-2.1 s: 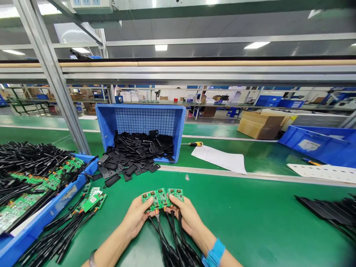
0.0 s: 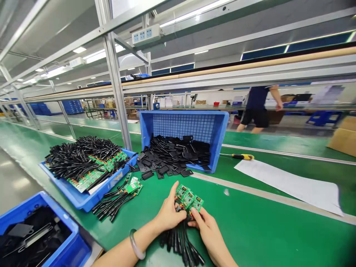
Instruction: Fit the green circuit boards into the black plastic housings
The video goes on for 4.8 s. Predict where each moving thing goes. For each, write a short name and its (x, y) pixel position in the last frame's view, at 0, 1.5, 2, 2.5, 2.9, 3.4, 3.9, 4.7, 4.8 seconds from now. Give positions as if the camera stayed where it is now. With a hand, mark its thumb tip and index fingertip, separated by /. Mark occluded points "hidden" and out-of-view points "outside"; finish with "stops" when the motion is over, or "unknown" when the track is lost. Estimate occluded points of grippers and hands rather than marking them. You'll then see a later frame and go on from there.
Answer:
green circuit board with cables: hidden hidden hidden (189, 200) (186, 200) (184, 203) (185, 202) (189, 211) (189, 211)
black plastic housing: hidden hidden hidden (185, 199) (184, 199) (183, 202) (184, 202) (188, 211) (188, 211)

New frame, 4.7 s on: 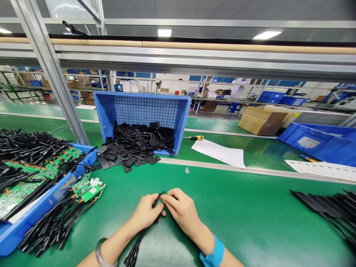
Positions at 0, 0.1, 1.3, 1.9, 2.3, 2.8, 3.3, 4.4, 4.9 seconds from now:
green circuit board with cables: (159, 201) (159, 201) (160, 203) (153, 191) (153, 189) (154, 189) hidden hidden hidden
black plastic housing: (157, 201) (158, 201) (158, 203) (153, 192) (153, 189) (154, 190) (159, 199) (201, 181) (208, 184)
black plastic cover: hidden hidden hidden hidden (156, 158) (167, 175) (160, 197) (201, 180) (208, 183)
left hand: (164, 204)/(167, 208) (163, 204)/(166, 208) (163, 206)/(166, 211) (162, 192)/(160, 190) (162, 195)/(159, 186) (164, 200)/(161, 191) (169, 209)/(168, 200) (138, 196)/(143, 183) (62, 188)/(65, 186)
right hand: (166, 199)/(161, 199) (164, 200)/(160, 199) (165, 199)/(162, 203) (191, 168)/(189, 172) (151, 159)/(158, 158) (172, 168)/(169, 166) (165, 187)/(167, 185) (194, 185)/(194, 178) (164, 202)/(158, 195)

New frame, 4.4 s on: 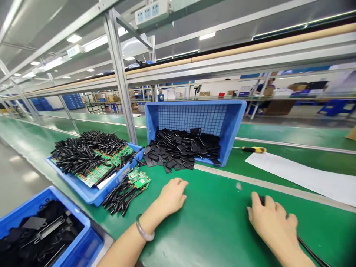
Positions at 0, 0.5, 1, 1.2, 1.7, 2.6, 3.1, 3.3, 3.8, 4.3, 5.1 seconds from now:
black plastic housing: (264, 202) (278, 207) stops
black plastic cover: (263, 200) (278, 206) stops
green circuit board with cables: hidden (130, 165) (202, 190) (204, 186) (202, 185) (198, 192) (197, 194) (197, 194) (198, 195) (197, 193) (203, 205)
black plastic housing: hidden hidden hidden hidden (197, 188) (199, 190) (198, 191) (198, 192) (200, 192) (198, 191) (204, 203)
left hand: (181, 195)/(186, 184) (127, 171)/(127, 170) (183, 171)/(183, 165) (178, 164)/(177, 153) (196, 182)/(197, 182) (201, 189)/(200, 184) (200, 188)/(196, 185) (199, 187)/(195, 185) (201, 188)/(197, 187) (201, 188)/(197, 186) (207, 210)/(211, 213)
right hand: (251, 203)/(251, 195) (209, 209)/(202, 200) (208, 199)/(197, 196) (211, 196)/(204, 197) (214, 198)/(212, 196) (206, 203)/(210, 205) (203, 204)/(207, 215) (203, 203)/(205, 213) (204, 204)/(203, 214) (201, 203)/(208, 216) (209, 204)/(205, 205)

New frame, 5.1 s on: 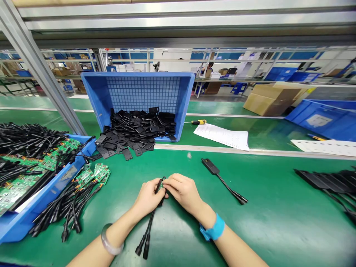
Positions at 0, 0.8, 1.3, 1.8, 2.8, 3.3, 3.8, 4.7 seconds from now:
green circuit board with cables: (160, 186) (154, 179) (154, 177) (156, 175) hidden hidden hidden hidden
black plastic housing: (159, 186) (154, 180) (153, 177) (155, 175) (163, 182) (200, 162) (208, 166) (208, 166)
black plastic cover: hidden hidden hidden (164, 156) (164, 180) (200, 161) (208, 165) (208, 165)
left hand: (164, 189)/(168, 189) (161, 176)/(159, 176) (162, 176)/(160, 175) (166, 184)/(162, 176) (174, 191)/(169, 174) (171, 200)/(167, 172) (99, 190)/(104, 185) (123, 153)/(129, 149)
right hand: (165, 184)/(162, 185) (191, 154)/(190, 157) (148, 146)/(155, 143) (168, 148)/(168, 150) (166, 174)/(164, 173) (204, 167)/(202, 159) (171, 182)/(166, 177) (162, 185)/(161, 180)

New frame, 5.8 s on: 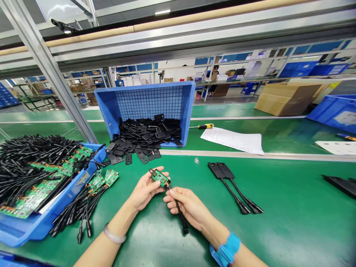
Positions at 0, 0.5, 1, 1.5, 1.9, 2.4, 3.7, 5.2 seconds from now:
green circuit board with cables: (161, 178) (159, 181) (159, 181) (158, 181) (159, 181) (166, 190) (160, 183) hidden
black plastic housing: (159, 179) (158, 181) (158, 181) (157, 181) (158, 181) (164, 191) (157, 183) (166, 188)
black plastic cover: hidden hidden hidden hidden hidden hidden (155, 153) (167, 186)
left hand: (162, 181)/(163, 168) (161, 176)/(159, 174) (162, 176)/(158, 173) (159, 176)/(156, 174) (162, 177)/(159, 174) (172, 195)/(174, 195) (169, 182)/(167, 179) (179, 200)/(175, 184)
right hand: (167, 190)/(168, 195) (164, 192)/(163, 198) (164, 191)/(168, 202) (164, 189)/(167, 199) (164, 189)/(169, 200) (171, 188)/(168, 188) (163, 155)/(163, 154) (171, 178)/(174, 178)

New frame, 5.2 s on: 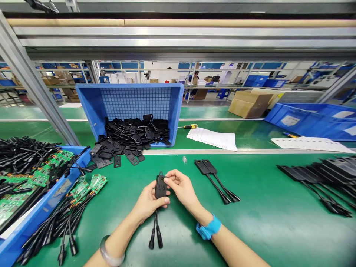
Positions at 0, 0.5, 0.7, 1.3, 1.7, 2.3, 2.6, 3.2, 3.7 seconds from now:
black plastic housing: (160, 189) (161, 188) (167, 176) (199, 166) (206, 168) stops
black plastic cover: (161, 187) (161, 187) (167, 174) (200, 164) (206, 166) (208, 169) stops
green circuit board with cables: hidden hidden hidden hidden hidden (85, 184) (81, 158) (165, 181) (166, 175)
green circuit board with cables: hidden hidden hidden hidden hidden (100, 184) (117, 175) (122, 222) (122, 222)
left hand: (172, 199)/(167, 183) (171, 195)/(166, 181) (172, 205)/(162, 174) (170, 203)/(165, 177) (114, 192)/(120, 183) (73, 196)/(77, 198) (74, 179)/(78, 177) (121, 177)/(127, 166) (125, 161)/(124, 151)
right hand: (164, 178)/(166, 178) (162, 180)/(161, 181) (167, 181)/(166, 169) (200, 170)/(206, 161) (195, 169)/(198, 163) (158, 199)/(152, 195) (149, 209)/(145, 209) (165, 183)/(155, 179) (166, 182)/(161, 172)

